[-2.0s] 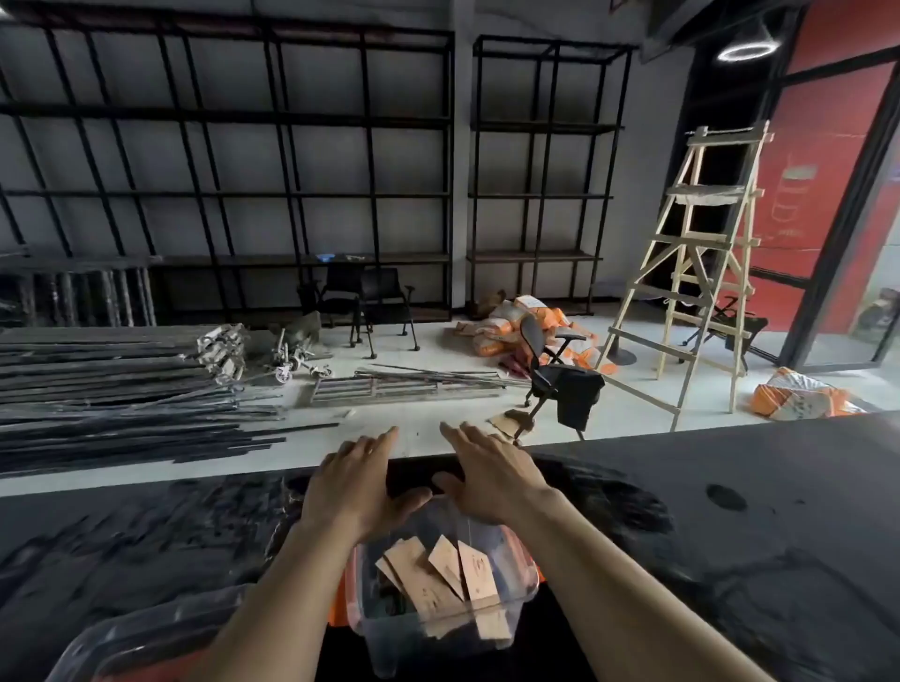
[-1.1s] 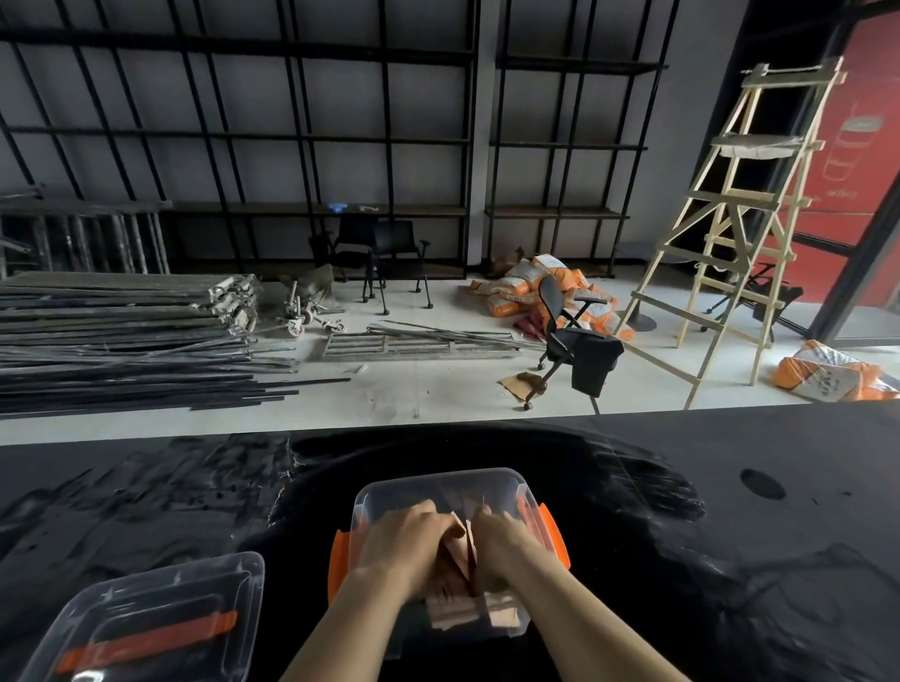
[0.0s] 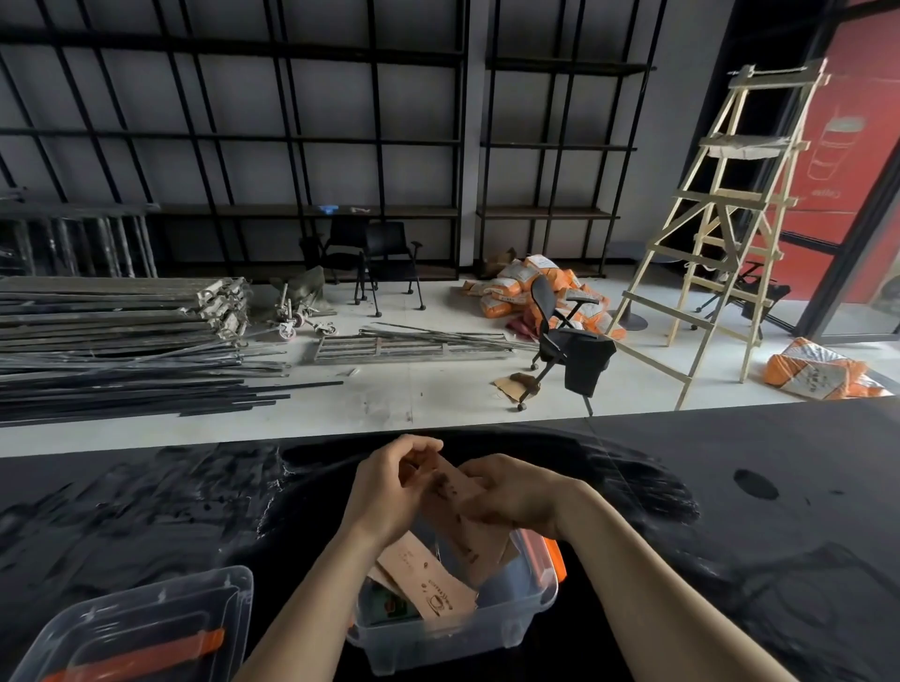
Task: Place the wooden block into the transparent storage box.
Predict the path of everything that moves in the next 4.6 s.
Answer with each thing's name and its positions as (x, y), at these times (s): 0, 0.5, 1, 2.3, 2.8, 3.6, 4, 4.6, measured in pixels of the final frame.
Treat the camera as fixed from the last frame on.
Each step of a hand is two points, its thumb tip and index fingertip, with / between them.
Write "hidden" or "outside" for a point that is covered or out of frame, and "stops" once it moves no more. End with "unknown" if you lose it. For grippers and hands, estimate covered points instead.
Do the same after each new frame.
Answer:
stack of thin wooden cards: (464, 518) (472, 479) (470, 461) (465, 483) (441, 444) (406, 441) (424, 455) (435, 475)
left hand: (434, 468)/(442, 446) (380, 447)/(356, 441) (435, 484)/(435, 478) (377, 430)/(377, 412) (390, 444)/(407, 410) (383, 421)/(375, 388) (375, 399)/(384, 412) (376, 443)/(381, 411)
right hand: (458, 510)/(444, 496) (481, 486)/(469, 465) (462, 464)/(459, 453) (464, 471)/(456, 477) (445, 443)/(444, 436) (416, 453)/(432, 432) (440, 456)/(438, 435) (448, 421)/(444, 447)

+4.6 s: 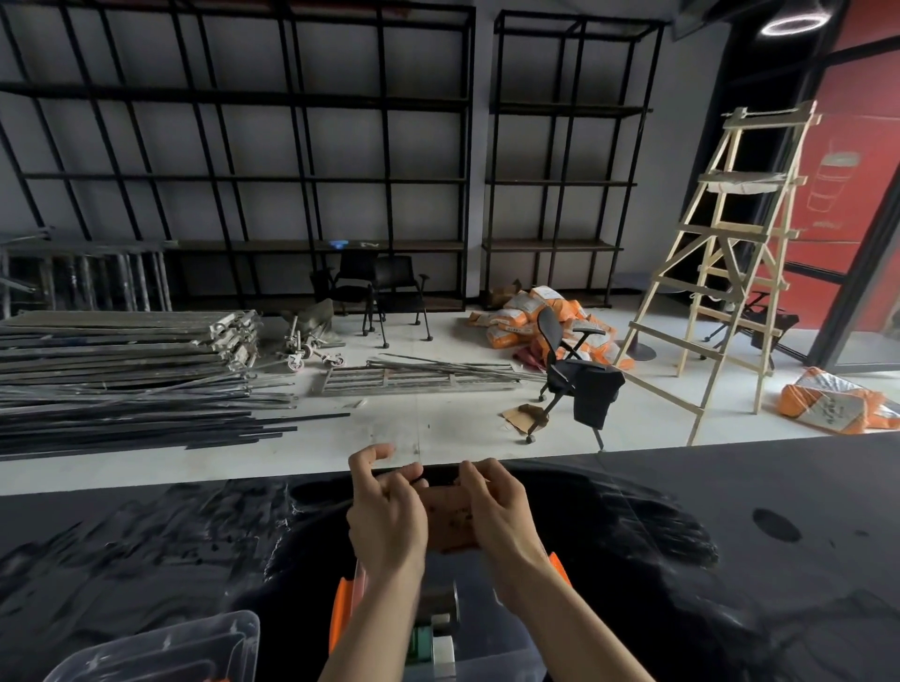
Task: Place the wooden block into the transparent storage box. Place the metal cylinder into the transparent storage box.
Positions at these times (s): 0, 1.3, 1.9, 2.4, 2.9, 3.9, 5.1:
stack of thin wooden cards: (447, 518) (474, 508) (495, 606) (492, 622) (490, 638) stops
metal cylinder: (436, 605) (436, 605) (436, 605) (436, 605) (436, 605) (451, 602) (396, 585)
left hand: (388, 484)/(392, 451) (476, 518)/(460, 513) (483, 597)/(492, 585) unknown
right hand: (459, 461)/(455, 488) (485, 522)/(485, 511) (533, 540)/(526, 534) (532, 552)/(527, 528) (530, 552)/(526, 531) (567, 620)/(578, 579) (456, 556)/(439, 569)

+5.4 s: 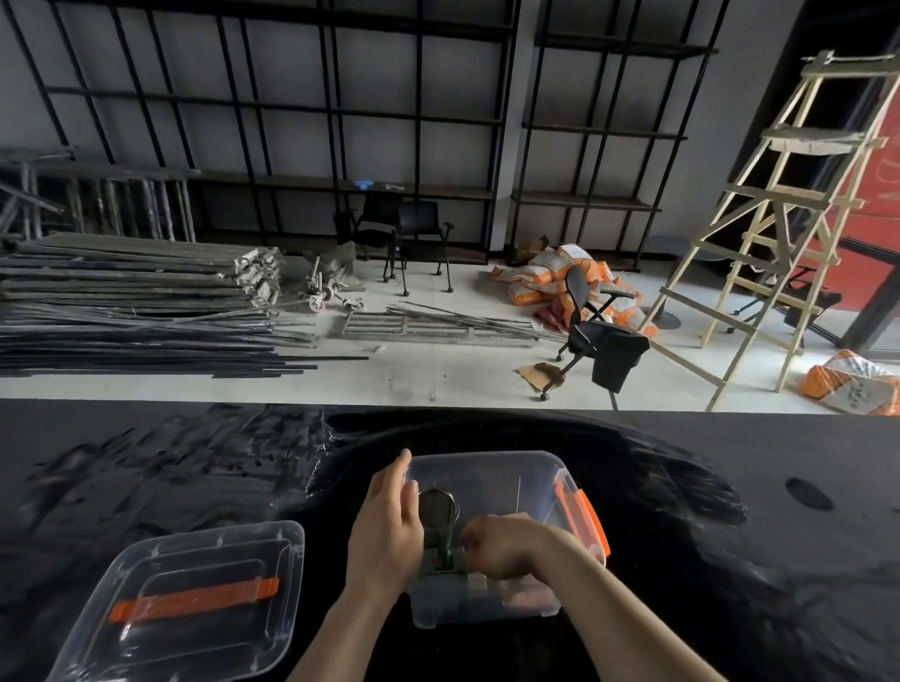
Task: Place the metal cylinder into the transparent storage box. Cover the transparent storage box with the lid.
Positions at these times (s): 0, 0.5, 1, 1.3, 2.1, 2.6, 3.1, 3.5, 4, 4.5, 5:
clear lid with orange handle: (193, 600) (193, 600) (193, 600) (193, 600) (295, 445) (483, 391) (495, 383) (493, 478) (484, 511) (478, 491) (480, 490)
left hand: (409, 483)/(405, 447) (406, 478)/(407, 443) (381, 468)/(374, 434) (154, 513)/(149, 508) (202, 415)/(188, 441) (400, 361)/(402, 378) (418, 390)/(411, 380) (428, 448)/(402, 439) (424, 484)/(375, 487) (424, 463)/(403, 511) (420, 458)/(406, 474)
right hand: (458, 561)/(468, 574) (470, 537)/(455, 538) (438, 474)/(427, 479) (273, 521)/(269, 516) (375, 402)/(381, 394) (586, 370)/(574, 377) (587, 377)/(605, 351) (581, 435)/(591, 467) (566, 474)/(574, 468) (555, 454)/(574, 497) (570, 458)/(568, 465)

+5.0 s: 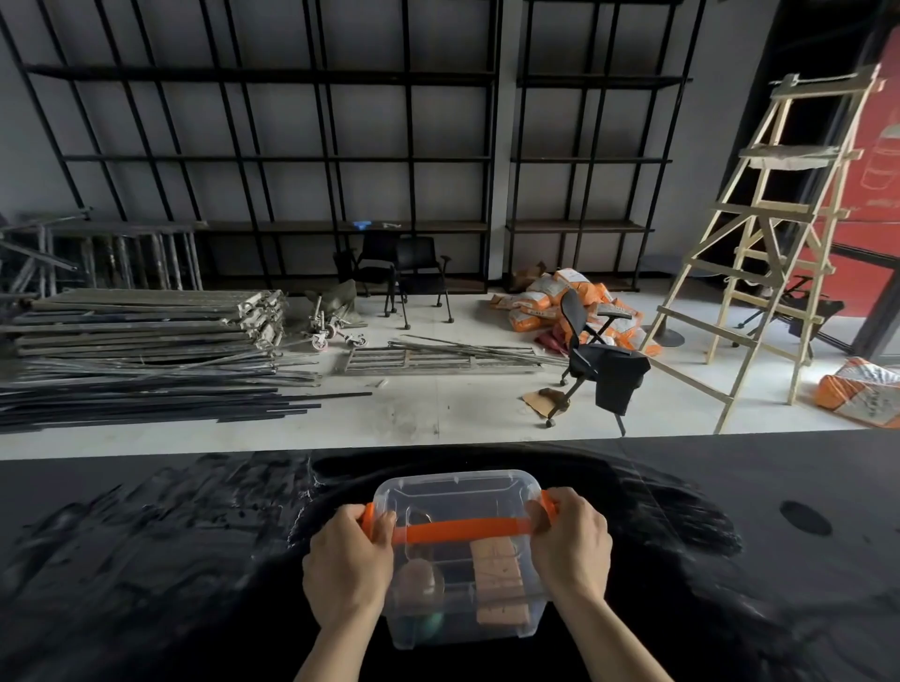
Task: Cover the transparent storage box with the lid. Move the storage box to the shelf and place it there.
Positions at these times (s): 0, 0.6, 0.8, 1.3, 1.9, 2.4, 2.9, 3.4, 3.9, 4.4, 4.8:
transparent storage box with orange latches: (460, 570) (462, 567) (462, 565) (554, 563) outside hidden hidden hidden hidden hidden hidden
clear lid with orange handle: (458, 532) (460, 530) (461, 530) (558, 525) outside hidden hidden hidden hidden hidden hidden
stack of thin wooden cards: (498, 579) (498, 579) (498, 579) (588, 581) outside hidden hidden hidden hidden hidden hidden
metal cylinder: (416, 534) (416, 534) (416, 534) (500, 518) outside hidden hidden hidden hidden hidden hidden
green bottle with white cap: (418, 591) (418, 591) (418, 591) (501, 572) outside hidden hidden hidden hidden hidden hidden
left hand: (390, 504)/(378, 520) (404, 498)/(370, 490) (410, 517)/(383, 484) (507, 497)/(484, 464) outside unknown
right hand: (542, 495)/(542, 503) (525, 491)/(549, 472) (519, 498)/(540, 475) (624, 506)/(640, 481) outside unknown

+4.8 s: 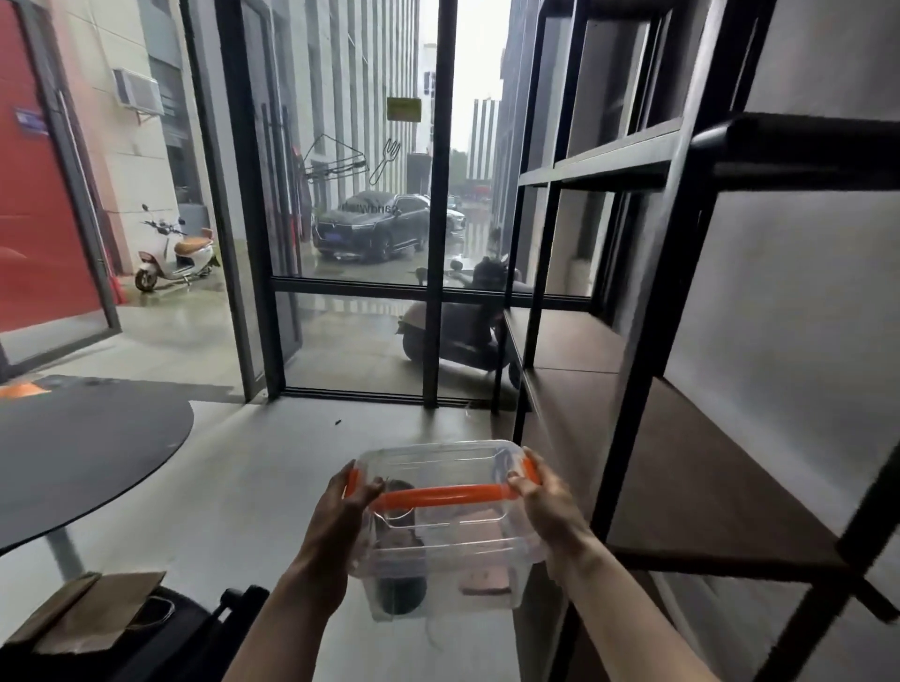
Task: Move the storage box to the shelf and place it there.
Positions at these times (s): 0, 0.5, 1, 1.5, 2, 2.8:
transparent storage box with orange latches: (443, 539) (444, 370) (524, 323) (613, 350) (601, 394) (592, 409)
clear lid with orange handle: (442, 496) (445, 351) (528, 311) (622, 344) (609, 391) (601, 407)
stack of thin wooden cards: (482, 558) (465, 390) (539, 343) (629, 387) (607, 433) (596, 448)
metal cylinder: (395, 505) (420, 348) (510, 308) (616, 344) (612, 394) (603, 408)
green bottle with white cap: (399, 571) (419, 381) (505, 330) (607, 367) (595, 413) (585, 427)
left hand: (384, 473)/(376, 461) (414, 335)/(407, 334) (506, 298)/(501, 305) (608, 321)/(615, 329) (589, 380)/(601, 365) (583, 400)/(602, 395)
right hand: (515, 473)/(525, 442) (481, 336)/(493, 328) (559, 306)/(570, 302) (652, 356)/(676, 362) (631, 406)/(652, 421) (608, 407)/(636, 422)

